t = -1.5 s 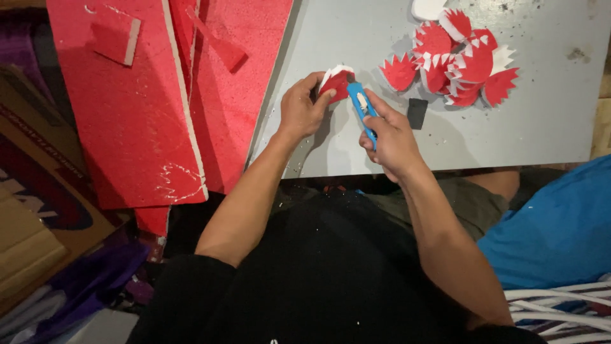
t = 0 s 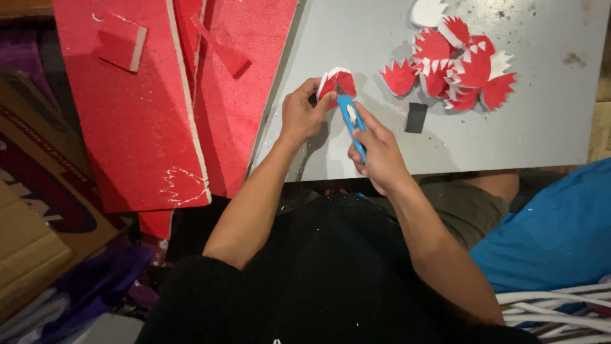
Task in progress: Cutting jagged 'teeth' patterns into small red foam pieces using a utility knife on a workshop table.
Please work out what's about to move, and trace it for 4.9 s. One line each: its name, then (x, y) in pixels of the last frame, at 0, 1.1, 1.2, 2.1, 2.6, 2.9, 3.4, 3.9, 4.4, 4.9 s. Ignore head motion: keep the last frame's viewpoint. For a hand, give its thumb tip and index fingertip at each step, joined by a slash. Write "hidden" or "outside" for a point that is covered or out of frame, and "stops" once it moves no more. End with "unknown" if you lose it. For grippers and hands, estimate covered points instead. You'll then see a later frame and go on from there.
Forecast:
blue utility knife: (351, 118) (383, 172) (383, 150) (348, 118) (343, 110) (344, 110) (343, 99) (346, 107) (346, 106) (358, 108)
left hand: (333, 95)/(329, 88) (328, 92)/(324, 76) (330, 87)/(328, 76) (333, 84)/(329, 84) (335, 91)/(329, 84) (337, 96)/(331, 89) (337, 102)/(332, 91) (336, 100)/(330, 92) (334, 97)/(327, 90) (334, 93)/(328, 83)
right hand: (356, 131)/(353, 103) (375, 185)/(380, 177) (378, 165)/(382, 154) (352, 136)/(354, 108) (351, 140)/(345, 111) (353, 144)/(348, 111) (353, 131)/(345, 97) (361, 136)/(350, 105) (360, 137)/(351, 106) (361, 129)/(362, 95)

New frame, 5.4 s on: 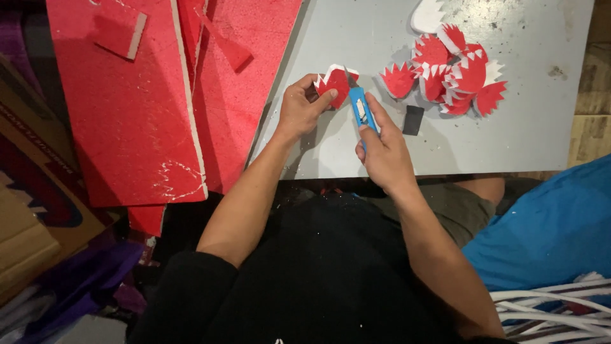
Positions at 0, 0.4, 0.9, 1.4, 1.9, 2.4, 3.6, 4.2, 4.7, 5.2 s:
blue utility knife: (361, 109) (359, 111) (361, 113) (363, 112) (361, 102) (357, 103) (348, 105) (383, 72) (375, 168) (357, 121)
red foam piece with jagged teeth: (335, 86) (335, 86) (336, 87) (337, 89) (335, 84) (335, 87) (332, 87) (341, 103) (331, 94) (330, 92)
left hand: (338, 94)/(333, 83) (339, 95)/(333, 84) (339, 95)/(333, 83) (339, 95)/(336, 83) (343, 93)/(334, 85) (343, 96)/(338, 87) (340, 97)/(337, 87) (346, 110)/(339, 98) (340, 101)/(329, 75) (335, 88)/(328, 79)
right hand: (367, 127)/(365, 94) (364, 129)/(362, 96) (366, 132)/(365, 98) (368, 128)/(364, 96) (366, 121)/(362, 88) (362, 118)/(359, 89) (353, 117)/(350, 88) (363, 95)/(376, 86) (360, 187)/(370, 179) (355, 139)/(363, 110)

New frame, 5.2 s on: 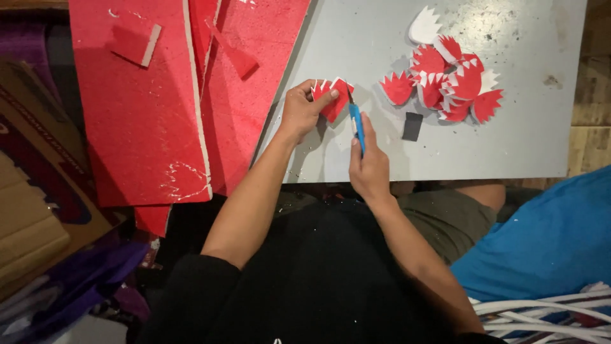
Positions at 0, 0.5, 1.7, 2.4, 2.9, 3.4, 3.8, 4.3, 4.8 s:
blue utility knife: (357, 123) (349, 123) (350, 113) (362, 122) (365, 115) (363, 119) (359, 115) (359, 117) (351, 111)
left hand: (337, 94)/(330, 86) (338, 92)/(331, 87) (336, 98)/(332, 87) (335, 94)/(330, 85) (337, 96)/(330, 83) (341, 105)/(333, 90) stops
right hand: (355, 141)/(363, 113) (351, 142)/(355, 115) (354, 138)/(357, 109) (368, 145)/(369, 118) (368, 129)/(370, 101) (368, 134)/(366, 107) (364, 129)/(362, 105) (365, 134)/(363, 108) (356, 125)/(354, 100)

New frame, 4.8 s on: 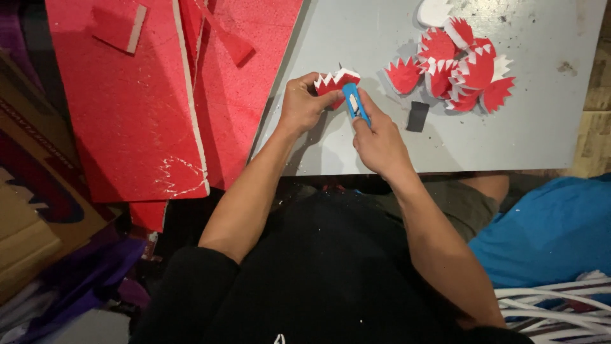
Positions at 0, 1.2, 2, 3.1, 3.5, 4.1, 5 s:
blue utility knife: (355, 104) (438, 64) (362, 127) (358, 123) (355, 114) (355, 115) (364, 116)
red foam piece with jagged teeth: (335, 87) (339, 101) (332, 92) (333, 97) (333, 99) (335, 97) (333, 91)
left hand: (342, 98)/(336, 83) (344, 114)/(340, 97) (343, 92)/(334, 77) (342, 106)/(333, 88) (344, 109)/(336, 91) (344, 105)/(337, 90) (343, 103)/(336, 82)
right hand: (360, 121)/(358, 92) (411, 90)/(432, 80) (361, 144)/(367, 114) (363, 146)/(364, 114) (360, 140)/(362, 109) (362, 139)/(362, 110) (368, 134)/(367, 105)

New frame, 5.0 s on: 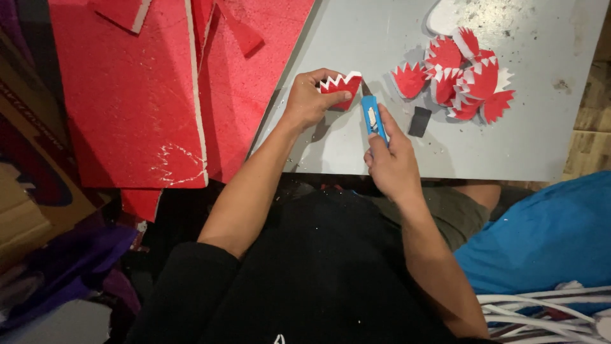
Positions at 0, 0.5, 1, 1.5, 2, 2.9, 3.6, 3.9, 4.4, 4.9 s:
blue utility knife: (372, 118) (365, 110) (364, 110) (366, 113) (402, 138) (393, 160) (363, 110) (362, 109) (363, 99) (362, 103)
left hand: (351, 103)/(345, 82) (350, 104)/(344, 84) (352, 105)/(346, 85) (351, 104)/(344, 85) (348, 98)/(342, 76) (344, 93)/(335, 78) (346, 81)/(341, 72) (349, 82)/(343, 73) (348, 88)/(345, 74) (348, 87)/(345, 73)
right hand: (376, 135)/(376, 106) (370, 128)/(372, 100) (370, 127)/(370, 98) (370, 129)/(370, 102) (400, 156)/(401, 132) (392, 172)/(392, 161) (362, 133)/(368, 100) (364, 133)/(370, 99) stops

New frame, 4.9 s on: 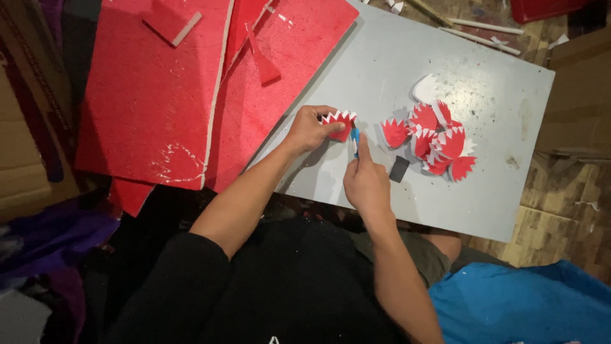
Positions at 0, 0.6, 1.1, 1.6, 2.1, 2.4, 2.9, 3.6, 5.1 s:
blue utility knife: (355, 141) (350, 141) (351, 143) (350, 143) (348, 144) (347, 144) (345, 149) (342, 175) (378, 172)
red foam piece with jagged teeth: (339, 126) (336, 125) (337, 123) (336, 123) (337, 122) (334, 121) (333, 121) (334, 120) (421, 132)
thin red and white foam offcut strip: hidden hidden hidden hidden hidden hidden hidden (351, 121) (373, 241)
left hand: (344, 128)/(343, 116) (343, 129)/(340, 117) (342, 129)/(339, 114) (340, 131)/(337, 116) (341, 129)/(337, 115) (340, 127)/(333, 112) (337, 128)/(330, 114) (337, 125)/(328, 114) (398, 108)/(399, 87)
right hand: (355, 162)/(362, 137) (351, 160)/(357, 133) (350, 163)/(355, 134) (350, 165)/(354, 137) (348, 164)/(355, 135) (347, 167)/(354, 138) (344, 171)/(353, 143) (339, 195)/(348, 168) (388, 184)/(390, 174)

